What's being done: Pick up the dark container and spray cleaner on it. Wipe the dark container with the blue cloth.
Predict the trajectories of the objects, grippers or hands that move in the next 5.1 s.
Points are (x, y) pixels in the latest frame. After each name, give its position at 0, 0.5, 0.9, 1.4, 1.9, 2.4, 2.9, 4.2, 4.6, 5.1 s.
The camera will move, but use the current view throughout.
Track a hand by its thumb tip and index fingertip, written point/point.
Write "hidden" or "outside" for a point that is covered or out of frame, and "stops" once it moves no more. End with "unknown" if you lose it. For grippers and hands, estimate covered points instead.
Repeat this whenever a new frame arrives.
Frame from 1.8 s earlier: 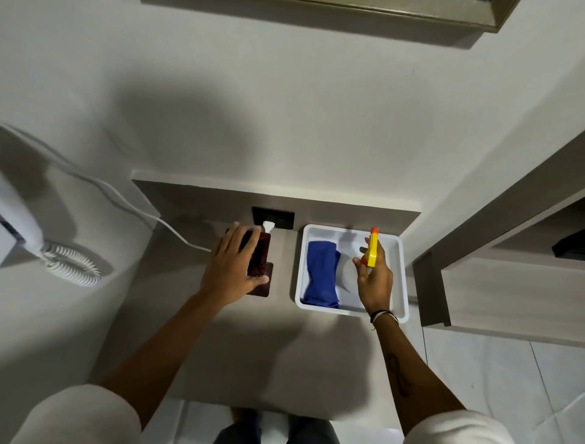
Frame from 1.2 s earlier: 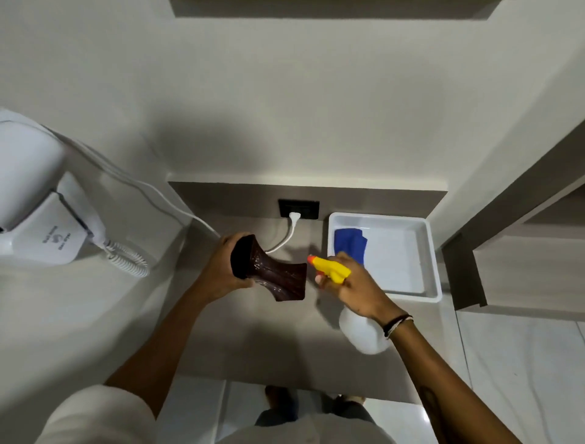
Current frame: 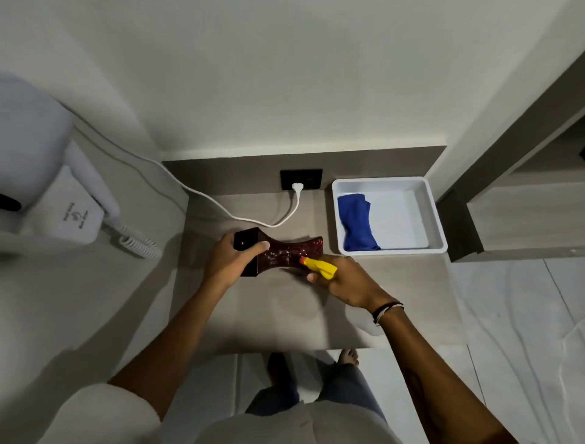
dark red hourglass-shaped container: (277, 255) (276, 253) (280, 250) (279, 249) (275, 260) (286, 255) (281, 246) (302, 233) stops
white spray bottle with yellow nozzle: (346, 295) (345, 284) (341, 289) (341, 280) (338, 284) (348, 293) (346, 284) (396, 204) stops
left hand: (267, 245)/(253, 244) (267, 253)/(254, 230) (272, 260)/(257, 249) (266, 241)/(255, 242) (269, 233)/(248, 232) (276, 259)/(258, 245) (274, 229)/(251, 241) (306, 254)/(294, 205) (309, 255)/(296, 210) (308, 254)/(296, 210)
right hand: (308, 273)/(310, 268) (302, 266)/(313, 262) (303, 273)/(314, 274) (298, 261)/(309, 255) (295, 269)/(300, 263) (312, 276)/(323, 276) (304, 266)/(314, 261) (398, 181)/(413, 164) (386, 188)/(415, 162) (344, 223)/(349, 199)

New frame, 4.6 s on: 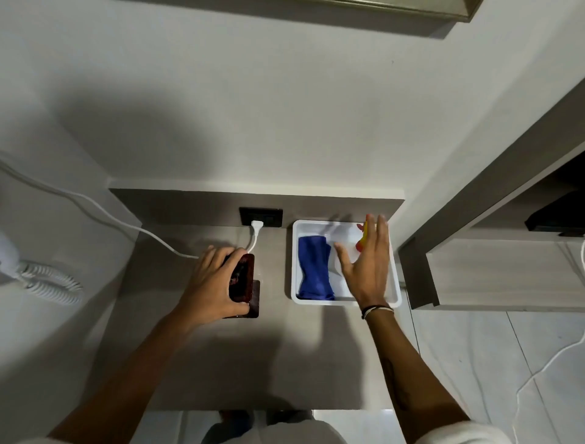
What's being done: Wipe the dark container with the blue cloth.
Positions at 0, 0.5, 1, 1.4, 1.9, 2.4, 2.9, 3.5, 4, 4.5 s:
dark red hourglass-shaped container: (245, 285) (245, 283) (245, 283) (237, 296) (205, 300) (209, 298) (215, 297) (213, 308) (212, 306) (230, 305)
blue cloth: (314, 267) (307, 263) (310, 265) (303, 294) (231, 304) (248, 301) (255, 298) (257, 331) (242, 326) (205, 326)
left hand: (249, 308)/(244, 255) (249, 307)/(244, 255) (248, 305)/(244, 255) (225, 315)/(221, 261) (185, 328)/(185, 274) (189, 327)/(187, 272) (195, 325)/(190, 269) (198, 342)/(187, 272) (199, 332)/(194, 280) (205, 325)/(201, 273)
right hand: (339, 241)/(370, 217) (300, 267)/(308, 242) (308, 274)/(311, 242) (317, 287)/(319, 257) (244, 333)/(236, 288) (257, 334)/(253, 292) (261, 329)/(260, 288) (268, 316)/(274, 287) (255, 326)/(261, 282) (214, 345)/(213, 293)

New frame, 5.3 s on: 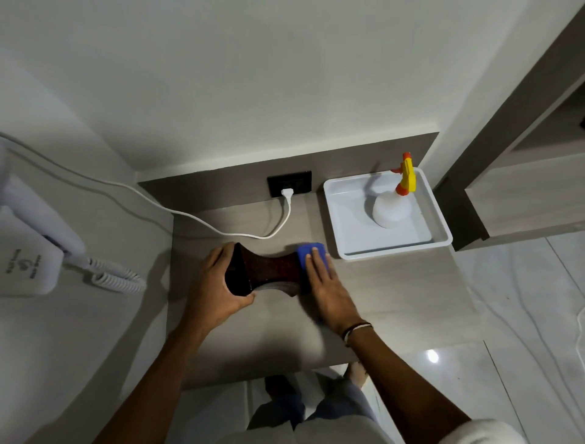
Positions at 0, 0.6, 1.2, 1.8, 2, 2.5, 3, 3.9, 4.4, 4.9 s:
dark red hourglass-shaped container: (270, 269) (270, 270) (281, 263) (264, 261) (278, 260) (266, 263) (272, 265) (277, 265) (278, 264) (287, 256)
blue cloth: (309, 261) (316, 292) (253, 284) (295, 258) (255, 266) (318, 296) (324, 287) (240, 286) (253, 280) (337, 261)
left hand: (256, 298)/(234, 246) (269, 314)/(240, 234) (258, 281)/(250, 244) (249, 291)/(233, 242) (251, 282)/(240, 245) (252, 288)/(228, 245) (266, 284)/(236, 232) (250, 284)/(241, 246) (250, 291)/(232, 246) (283, 276)/(263, 226)
right hand: (318, 291)/(311, 253) (319, 275)/(307, 256) (271, 308)/(259, 259) (297, 292)/(297, 247) (256, 296)/(252, 258) (325, 281)/(319, 248) (328, 270)/(315, 248) (254, 301)/(244, 253) (266, 300)/(255, 254) (346, 265)/(338, 228)

